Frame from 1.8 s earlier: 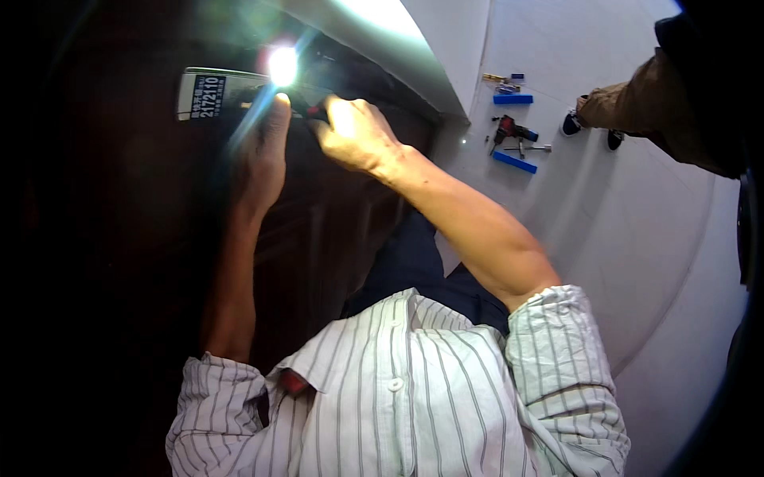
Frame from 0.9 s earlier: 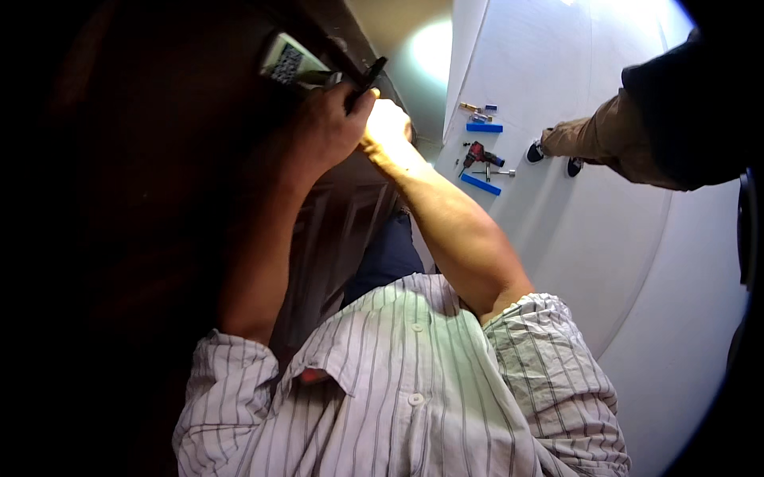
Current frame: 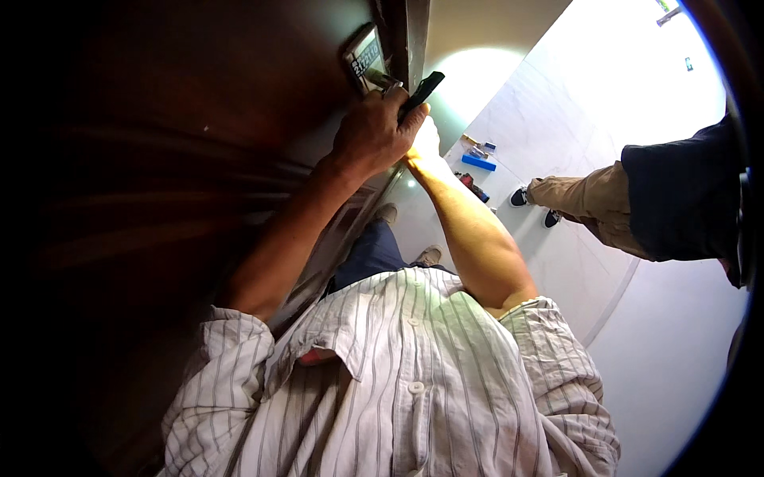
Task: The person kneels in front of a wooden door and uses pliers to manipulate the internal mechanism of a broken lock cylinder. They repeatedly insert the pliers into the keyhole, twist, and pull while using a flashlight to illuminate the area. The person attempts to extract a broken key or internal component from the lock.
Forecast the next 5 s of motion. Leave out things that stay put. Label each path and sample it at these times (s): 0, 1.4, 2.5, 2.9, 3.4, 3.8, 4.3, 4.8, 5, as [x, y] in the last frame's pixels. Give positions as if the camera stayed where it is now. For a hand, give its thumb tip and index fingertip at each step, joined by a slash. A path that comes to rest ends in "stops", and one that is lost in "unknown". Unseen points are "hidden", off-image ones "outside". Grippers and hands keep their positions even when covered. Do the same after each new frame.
red and black needle-nose pliers: hidden hidden hidden hidden hidden hidden hidden [459, 224] [527, 269]
slim black flashlight: [421, 94] [426, 85] [429, 81] [429, 78] [423, 83] [437, 78] [427, 78] [362, 72] [332, 93]
left hand: [419, 110]/[403, 112] [422, 111]/[408, 106] [428, 100]/[413, 98] [429, 96]/[415, 92] [423, 103]/[406, 99] [431, 102]/[421, 95] [428, 102]/[412, 97] [368, 92]/[356, 82] [338, 109]/[323, 99]
right hand: [384, 118]/[398, 119] [392, 122]/[395, 130] [394, 121]/[396, 128] [395, 112]/[395, 113] [391, 118]/[394, 123] [402, 116]/[404, 119] [395, 119]/[401, 121] [453, 225]/[466, 232] [520, 275]/[529, 281]

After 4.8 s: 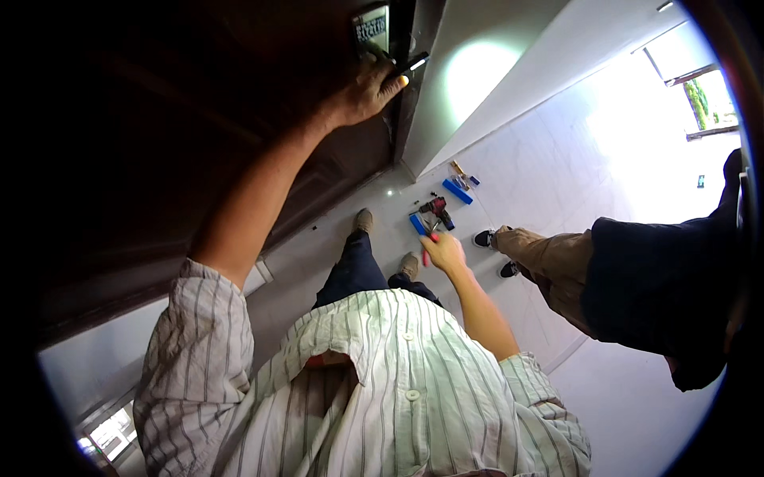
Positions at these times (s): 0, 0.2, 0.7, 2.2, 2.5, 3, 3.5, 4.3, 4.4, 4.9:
red and black needle-nose pliers: [429, 240] [475, 303] [474, 303] [384, 112] [401, 232] [490, 322] [441, 364] [452, 345] [454, 347] [477, 347]
slim black flashlight: [409, 68] [371, 75] [329, 163] [281, 331] [264, 299] hidden hidden [332, 121] [336, 119] [336, 132]
left hand: [407, 89]/[399, 75] [371, 91]/[360, 76] [345, 171]/[337, 181] [295, 333]/[297, 334] [282, 306]/[274, 301] [355, 100]/[339, 80] [378, 107]/[359, 88] [361, 114]/[347, 84] [360, 121]/[347, 97] [358, 126]/[344, 107]
right hand: [424, 239]/[433, 250] [467, 306]/[474, 314] [469, 306]/[474, 312] [383, 109]/[382, 115] [402, 226]/[407, 237] [487, 319]/[488, 327] [436, 363]/[436, 371] [448, 344]/[447, 351] [450, 346]/[450, 352] [473, 346]/[471, 353]

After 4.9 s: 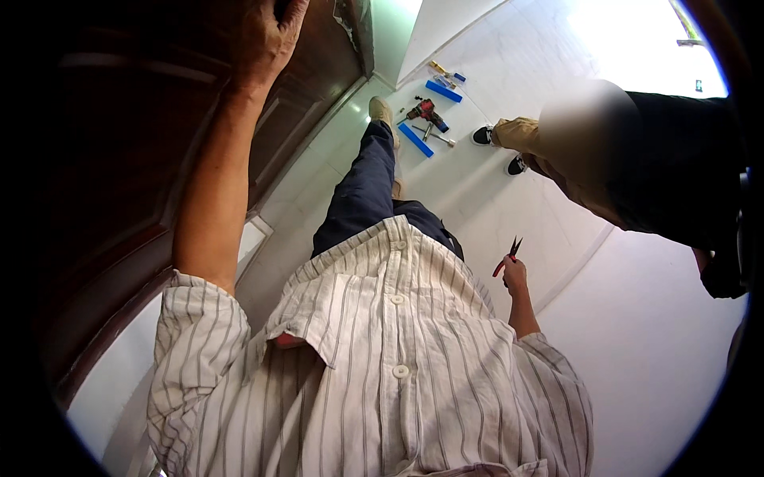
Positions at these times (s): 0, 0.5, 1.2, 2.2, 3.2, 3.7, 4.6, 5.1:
red and black needle-nose pliers: [510, 256] [494, 246] [483, 237] [442, 28] [442, 161] [406, 90] outside outside
slim black flashlight: [282, 8] outside outside outside outside hidden hidden hidden
right hand: [505, 256]/[504, 264] [490, 245]/[491, 255] [481, 236]/[479, 246] [435, 27]/[443, 45] [435, 162]/[432, 172] [411, 102]/[410, 86] outside outside

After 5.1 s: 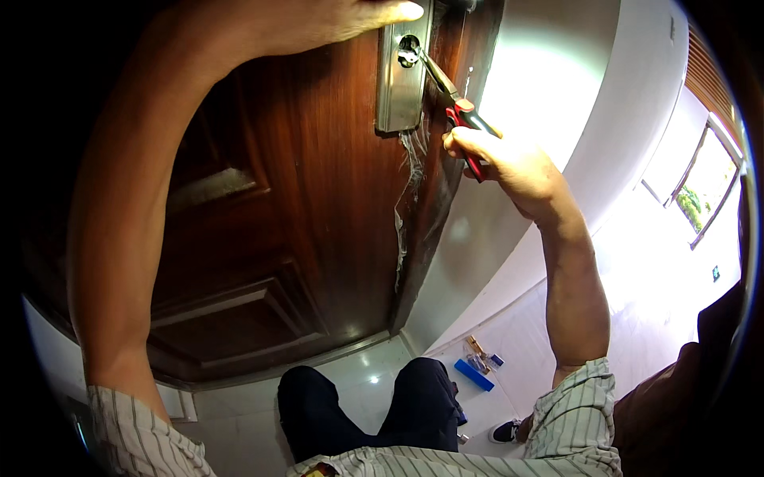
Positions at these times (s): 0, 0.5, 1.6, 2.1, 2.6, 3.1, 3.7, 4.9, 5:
red and black needle-nose pliers: [461, 109] [468, 90] [410, 104] [454, 123] [418, 119] [453, 118] [419, 128] [435, 100] [438, 106]
slim black flashlight: hidden [481, 14] hidden hidden hidden hidden hidden [389, 15] [391, 13]
left hand: [403, 4]/outside [410, 16]/outside [430, 8]/[407, 6] [440, 15]/[406, 8] [437, 11]/[403, 14] [436, 19]/[401, 16] [407, 37]/[390, 15] [390, 30]/[386, 1] [389, 30]/[384, 3]
right hand: [459, 130]/[462, 155] [472, 119]/[480, 131] [415, 107]/[398, 120] [419, 131]/[420, 141] [425, 130]/[415, 148] [422, 147]/[433, 152] [411, 143]/[400, 156] [444, 106]/[415, 136] [445, 117]/[400, 152]

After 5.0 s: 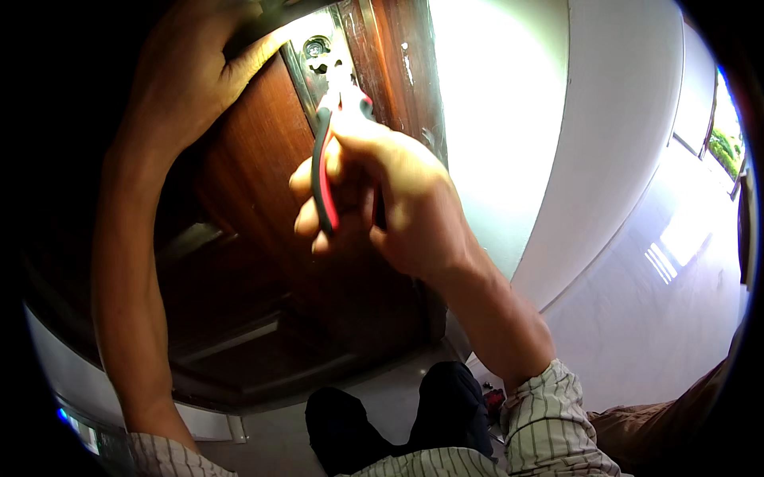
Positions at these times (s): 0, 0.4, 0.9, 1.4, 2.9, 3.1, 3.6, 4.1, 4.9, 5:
red and black needle-nose pliers: [344, 103] [316, 131] [344, 92] [351, 62] [351, 200] [358, 197] [339, 101] [373, 70] [369, 57] [367, 55]
slim black flashlight: [275, 17] [283, 19] [319, 15] [327, 12] hidden outside [324, 5] [305, 3] [279, 2] [276, 2]
left hand: [276, 36]/[266, 9] [278, 38]/[269, 10] [290, 33]/[278, 17] [290, 38]/[273, 31] [272, 7]/[267, 9] [306, 11]/[294, 7] [295, 26]/[277, 12] [283, 26]/[282, 3] [266, 14]/outside [269, 12]/outside
right hand: [350, 115]/[317, 174] [313, 176]/[276, 204] [379, 85]/[331, 94] [383, 35]/[352, 53] [337, 204]/[317, 225] [342, 215]/[324, 231] [376, 85]/[344, 122] [413, 37]/[372, 74] outside/[409, 35] outside/[412, 49]

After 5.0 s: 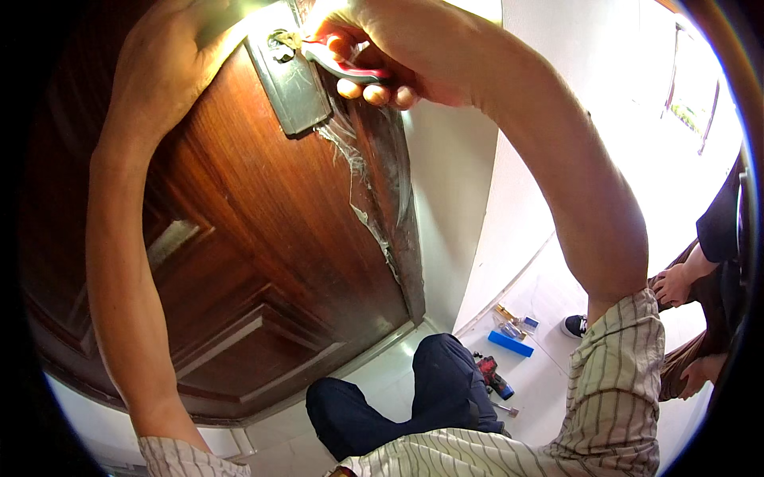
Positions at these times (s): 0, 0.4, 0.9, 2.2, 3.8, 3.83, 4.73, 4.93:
red and black needle-nose pliers: [320, 48] [304, 46] [320, 57] [310, 46] [315, 60] [319, 59] [285, 47] [267, 54]
left hand: [234, 21]/[229, 5] [239, 17]/[237, 3] [241, 15]/[236, 1] [240, 19]/[233, 8] [235, 19]/[233, 7] [229, 25]/[227, 13] [223, 7]/outside outside
right hand: [313, 3]/[355, 39] [293, 5]/[306, 33] outside/[319, 28] [306, 32]/[327, 47] [298, 35]/[334, 64] [290, 39]/[326, 70] [234, 14]/[263, 40] [226, 46]/[238, 52]

